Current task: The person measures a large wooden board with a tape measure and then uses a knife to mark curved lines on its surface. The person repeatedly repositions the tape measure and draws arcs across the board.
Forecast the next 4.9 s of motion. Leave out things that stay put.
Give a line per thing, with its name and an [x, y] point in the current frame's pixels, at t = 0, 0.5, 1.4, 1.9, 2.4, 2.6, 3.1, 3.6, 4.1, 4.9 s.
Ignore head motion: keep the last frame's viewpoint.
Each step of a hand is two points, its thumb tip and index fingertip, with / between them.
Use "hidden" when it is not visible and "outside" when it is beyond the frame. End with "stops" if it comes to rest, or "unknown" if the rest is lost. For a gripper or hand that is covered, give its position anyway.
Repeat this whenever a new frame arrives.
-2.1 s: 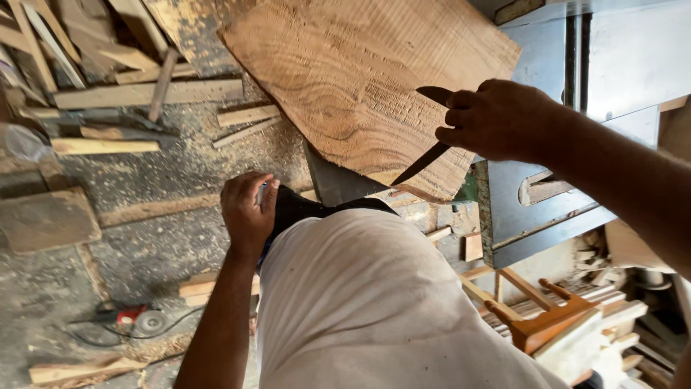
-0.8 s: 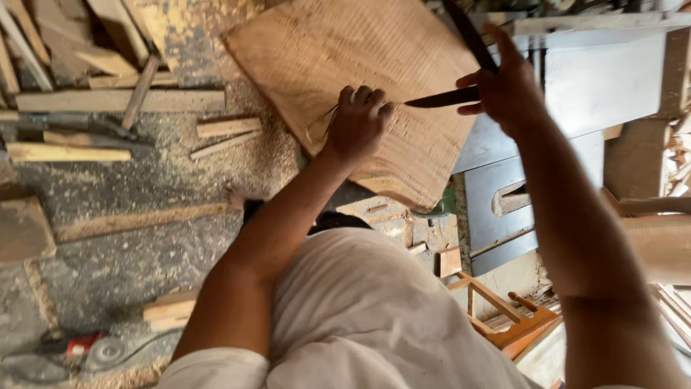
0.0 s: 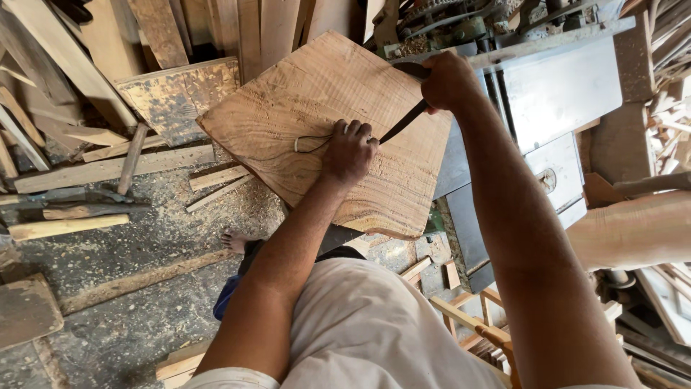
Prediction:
large metal divider compass: [416, 97] [401, 136] [400, 143] [395, 144] [406, 124] [412, 117] [410, 114] [412, 112] [388, 144] [389, 186]
left hand: [375, 146]/[370, 145] [375, 147]/[368, 149] [373, 142]/[369, 139] [370, 145]/[369, 140] [379, 142]/[373, 137] [380, 144]/[373, 137] [381, 144]/[374, 138] [383, 144]/[375, 136] [305, 178]/[303, 169] [262, 251]/[260, 245]
right hand: [429, 90]/[420, 74] [411, 126]/[447, 130] [408, 140]/[443, 157] [402, 142]/[436, 156] [423, 94]/[425, 80] [424, 95]/[427, 81] [416, 94]/[423, 82] [417, 97]/[425, 88] [394, 143]/[388, 137] [412, 186]/[387, 180]

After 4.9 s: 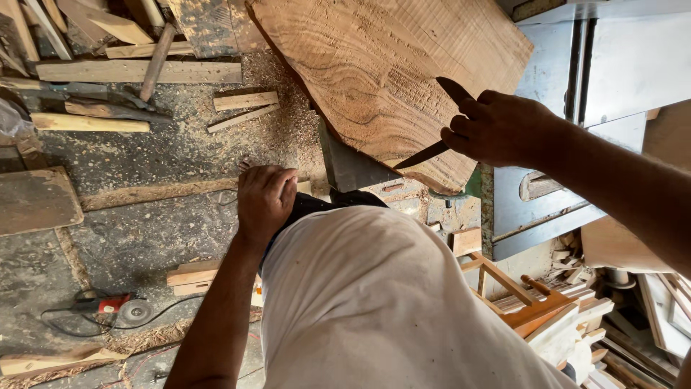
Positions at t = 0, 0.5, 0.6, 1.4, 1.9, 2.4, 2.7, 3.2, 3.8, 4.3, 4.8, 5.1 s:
large metal divider compass: [446, 132] [486, 59] [493, 59] [494, 100] [489, 96] [474, 106] [468, 96] [487, 90] [510, 159] [532, 160] [501, 149] [502, 157]
white and blue tape measure with wrist strap: hidden [307, 173] [320, 161] [426, 69] [426, 69] [369, 46] outside [243, 79] [268, 155] [275, 155] [284, 162] [286, 156]
large five-sided wooden board: [391, 70] [391, 70] [391, 70] [391, 70] [391, 70] [391, 70] [398, 62] [411, 90] [420, 102] [420, 102] [423, 103] [416, 99]
left hand: [293, 180]/[291, 172] [327, 169]/[326, 158] [353, 158]/[352, 146] [458, 94]/[447, 86] [458, 93]/[448, 83] [396, 47]/[393, 39] outside [285, 88]/[258, 101] [300, 149]/[282, 161] [307, 154]/[288, 164] [312, 156]/[300, 166] [312, 150]/[299, 161]
right hand: [473, 136]/[446, 124] [504, 49]/[507, 44] [507, 56]/[512, 33] [489, 117]/[514, 123] [485, 110]/[507, 124] [472, 116]/[490, 139] [506, 97]/[504, 106] [508, 105]/[499, 83] [552, 147]/[538, 128] [561, 146]/[550, 134] [537, 145]/[514, 129] [536, 173]/[519, 158]

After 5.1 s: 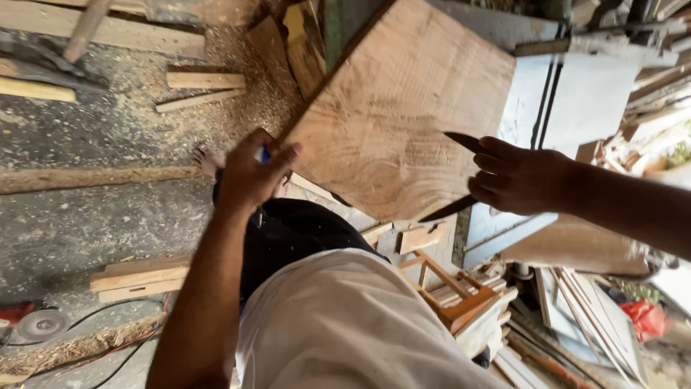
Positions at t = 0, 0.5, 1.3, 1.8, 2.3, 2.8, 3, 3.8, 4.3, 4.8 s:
large metal divider compass: [466, 175] [418, 162] [411, 146] [428, 92] [469, 78] [481, 100] [476, 99] [484, 135] [454, 184] [454, 201]
white and blue tape measure with wrist strap: [263, 155] [260, 139] [258, 146] [260, 151] [250, 158] [377, 130] [422, 120] [423, 121] [419, 133] [416, 140]
large five-sided wooden board: [402, 113] [400, 114] [396, 114] [394, 119] [389, 124] [405, 122] stops
left hand: [294, 152]/[276, 160] [293, 132]/[274, 144] [292, 137]/[274, 150] [291, 143]/[272, 153] [281, 149]/[263, 161] [347, 149]/[329, 126] [444, 152]/[439, 116] [437, 138]/[431, 129] [432, 149]/[424, 143] [434, 161]/[434, 153]
right hand: [493, 192]/[481, 178] [447, 162]/[442, 150] [436, 128]/[438, 111] [433, 92]/[461, 68] [475, 63]/[498, 67] [490, 84]/[500, 77] [490, 73]/[494, 51] [505, 138]/[502, 126] [477, 197]/[469, 201] [473, 217]/[463, 211]

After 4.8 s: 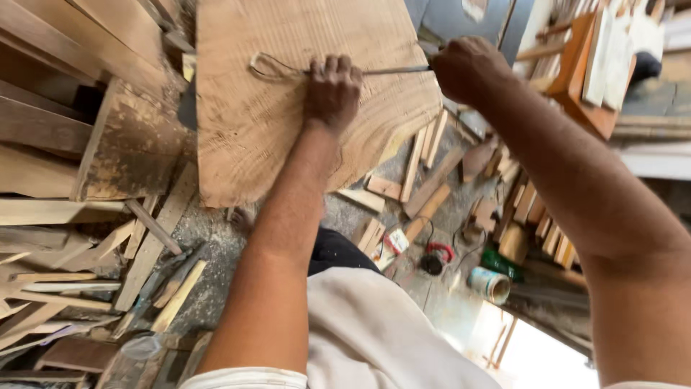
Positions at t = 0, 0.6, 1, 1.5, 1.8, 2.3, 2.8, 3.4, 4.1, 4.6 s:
large metal divider compass: [410, 69] [409, 98] [398, 107] [411, 106] [400, 94] [387, 76] [371, 64] [379, 75] [388, 79] [386, 79]
white and blue tape measure with wrist strap: [329, 71] [327, 68] [324, 54] [325, 48] [326, 50] [281, 122] [285, 123] [309, 131] [313, 138] [313, 138]
left hand: [359, 66]/[354, 59] [362, 62]/[362, 61] [352, 71]/[357, 69] [365, 74]/[358, 73] [368, 77]/[359, 67] [304, 108]/[301, 94] [300, 110]/[294, 98] [329, 127]/[321, 109] [355, 55]/[356, 48] [354, 61]/[353, 53]
right hand: [438, 62]/[428, 64] [445, 112]/[435, 116] [406, 115]/[402, 116] [411, 110]/[407, 90] [395, 53]/[387, 58] [369, 35]/[370, 51] [335, 18]/[338, 26] [357, 46]/[355, 44] [364, 49]/[361, 46] [366, 55]/[361, 51]

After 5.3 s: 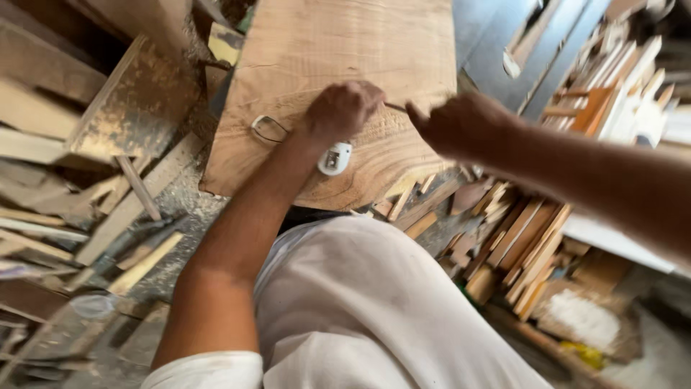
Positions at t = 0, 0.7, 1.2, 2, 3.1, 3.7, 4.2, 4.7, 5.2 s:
large metal divider compass: [402, 109] [423, 112] [427, 103] [426, 86] [393, 40] [382, 42] [367, 66] [364, 76] [368, 83]
white and blue tape measure with wrist strap: [335, 158] [316, 144] [311, 140] [287, 168] [293, 162] [294, 164] [272, 171] [235, 228] [246, 229]
large five-sided wooden board: [340, 92] [336, 98] [335, 99] [319, 93] stops
left hand: [389, 100]/[387, 93] [355, 171]/[356, 144] [359, 163]/[354, 134] [313, 158]/[308, 138] [304, 154]/[297, 144] [304, 150]/[298, 144] [286, 151]/[279, 147] [231, 204]/[228, 198] [242, 204]/[238, 200]
right hand: [446, 137]/[414, 103] [464, 126]/[435, 109] [503, 102]/[449, 100] [376, 22]/outside [413, 50]/[402, 40] [411, 53]/[402, 40] [394, 64]/[377, 47] [397, 68]/[394, 58] [402, 77]/[406, 69]

